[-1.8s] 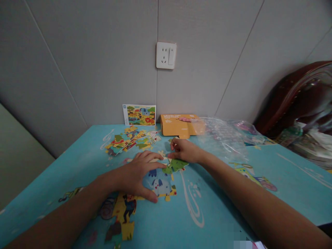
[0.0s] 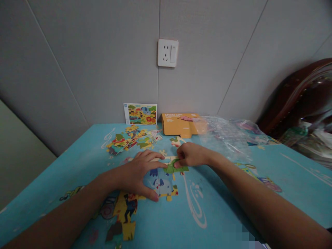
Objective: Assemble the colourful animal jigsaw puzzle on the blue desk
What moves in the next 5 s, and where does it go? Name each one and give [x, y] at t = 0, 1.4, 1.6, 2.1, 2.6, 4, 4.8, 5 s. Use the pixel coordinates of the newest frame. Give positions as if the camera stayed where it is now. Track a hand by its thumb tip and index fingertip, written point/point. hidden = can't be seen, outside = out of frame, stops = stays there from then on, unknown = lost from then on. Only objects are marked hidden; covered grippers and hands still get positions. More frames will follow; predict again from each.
green treetop puzzle piece: [177, 165] [171, 160] stops
left hand: [156, 203]/[168, 169] [155, 196]/[165, 165] [151, 159]/[151, 149] [137, 147]/[138, 144] [133, 142]/[122, 136] [130, 139]/[122, 135] stops
right hand: [177, 167]/[183, 163] [171, 146]/[179, 156] [178, 136]/[183, 147] [172, 151]/[172, 151] [173, 151]/[173, 152] [172, 151]/[172, 152] [173, 148]/[173, 150] [174, 147]/[174, 149]

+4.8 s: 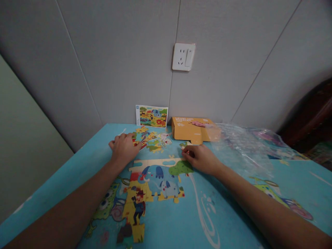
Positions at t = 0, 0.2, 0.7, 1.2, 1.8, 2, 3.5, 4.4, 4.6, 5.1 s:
green and teal puzzle piece: hidden hidden hidden hidden hidden hidden [167, 158] [186, 179] [188, 181] [191, 185]
left hand: [140, 141]/[134, 135] [141, 141]/[135, 135] [141, 141]/[134, 136] [141, 141]/[135, 136] [141, 141]/[135, 135] [140, 140]/[134, 134] [165, 171]/[168, 146] [164, 175]/[170, 170] stops
right hand: [184, 154]/[183, 156] [185, 153]/[184, 155] [184, 154]/[183, 156] [185, 154]/[183, 156] [185, 153]/[183, 154] [184, 153]/[182, 155] [172, 165]/[180, 168] [182, 167]/[183, 168] [185, 169]/[182, 167] [184, 177]/[181, 167]

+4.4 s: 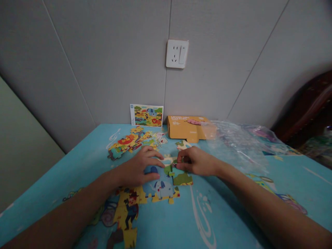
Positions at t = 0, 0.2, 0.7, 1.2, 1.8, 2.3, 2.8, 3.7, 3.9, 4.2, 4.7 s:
green and teal puzzle piece: [182, 178] [184, 180] [187, 185] [188, 183] [171, 146] stops
orange lion puzzle piece: [127, 140] [127, 140] [127, 140] [127, 140] [130, 139] [132, 138] [132, 137] [132, 140] [133, 139] [132, 136] [131, 133]
left hand: [159, 175]/[165, 169] [158, 178]/[166, 170] [159, 178]/[166, 169] [160, 178]/[166, 169] [139, 143]/[136, 135] [136, 143]/[130, 135] [143, 147]/[143, 145] [137, 142]/[129, 135] [138, 143]/[129, 137] [137, 140]/[130, 134] [137, 138]/[132, 129]
right hand: [178, 167]/[179, 167] [181, 168]/[177, 166] [180, 176]/[177, 166] [178, 170]/[173, 160] [177, 149]/[173, 145] [178, 152]/[174, 147] [177, 153]/[172, 148] [176, 154]/[172, 151] stops

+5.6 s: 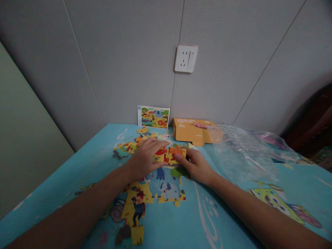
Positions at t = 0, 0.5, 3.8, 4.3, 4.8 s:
orange lion puzzle piece: [174, 154] [178, 148] [180, 146] stops
yellow puzzle piece with bush and tree trunk: hidden hidden hidden [131, 139] [136, 134]
left hand: [166, 162]/[169, 144] [151, 148]/[158, 135] [139, 139]/[134, 137] [137, 142]/[132, 136] [136, 131]/[132, 129]
right hand: [175, 155]/[178, 162] [182, 150]/[183, 155] unknown

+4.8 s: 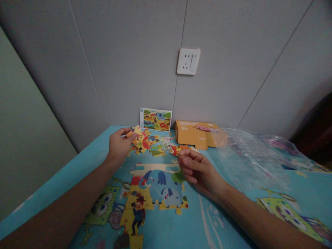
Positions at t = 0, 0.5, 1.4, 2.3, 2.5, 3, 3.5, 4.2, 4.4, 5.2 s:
yellow puzzle piece with bush and tree trunk: [137, 136] [140, 129] [178, 150] [174, 173] [174, 176] [179, 178] [196, 196] stops
left hand: [137, 134]/[134, 132] [138, 130]/[136, 132] [151, 154]/[145, 140] [170, 168]/[168, 172] [169, 165]/[166, 172] [173, 174]/[171, 175] [168, 196]/[176, 189] [167, 196]/[181, 194] stops
right hand: [184, 161]/[181, 157] [178, 158]/[174, 152] [182, 152]/[185, 164] [177, 177]/[188, 176] [177, 182]/[188, 184] [176, 167]/[173, 160] [183, 192]/[182, 186] [201, 194]/[213, 191] [199, 201]/[212, 199] [193, 200]/[203, 200]

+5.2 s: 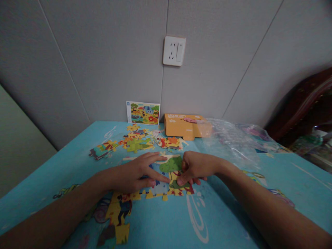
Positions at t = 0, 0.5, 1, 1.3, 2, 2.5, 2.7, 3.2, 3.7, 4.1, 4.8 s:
green treetop puzzle piece: [172, 164] [172, 164] [172, 164] [172, 164] [172, 164] [172, 164] [172, 164] [172, 164] [172, 164] [172, 164] [170, 172]
yellow puzzle piece with bush and tree trunk: [181, 183] [181, 182] [181, 183] [181, 183] [180, 182] [178, 184] [180, 181] [180, 181] [180, 181] [180, 181] [181, 190]
assembled puzzle section with elephants: [156, 183] [156, 183] [156, 183] [156, 183] [156, 183] [156, 183] [156, 183] [156, 183] [156, 183] [156, 183] [147, 186]
left hand: [154, 185]/[169, 183] [154, 184]/[169, 183] [154, 184]/[169, 183] [156, 184]/[167, 183] [155, 182]/[171, 184] [156, 178]/[166, 174] [155, 168]/[161, 160] [153, 164]/[158, 159] [153, 164]/[159, 159] [152, 160]/[156, 159] [151, 161]/[154, 161]
right hand: [179, 186]/[188, 185] [177, 186]/[187, 188] [178, 185]/[188, 187] [177, 185]/[186, 187] [174, 176]/[186, 181] [176, 191]/[183, 197] [171, 169]/[179, 177] [171, 160]/[179, 165] [175, 167]/[183, 170] [172, 158]/[174, 156] [170, 160]/[176, 161]

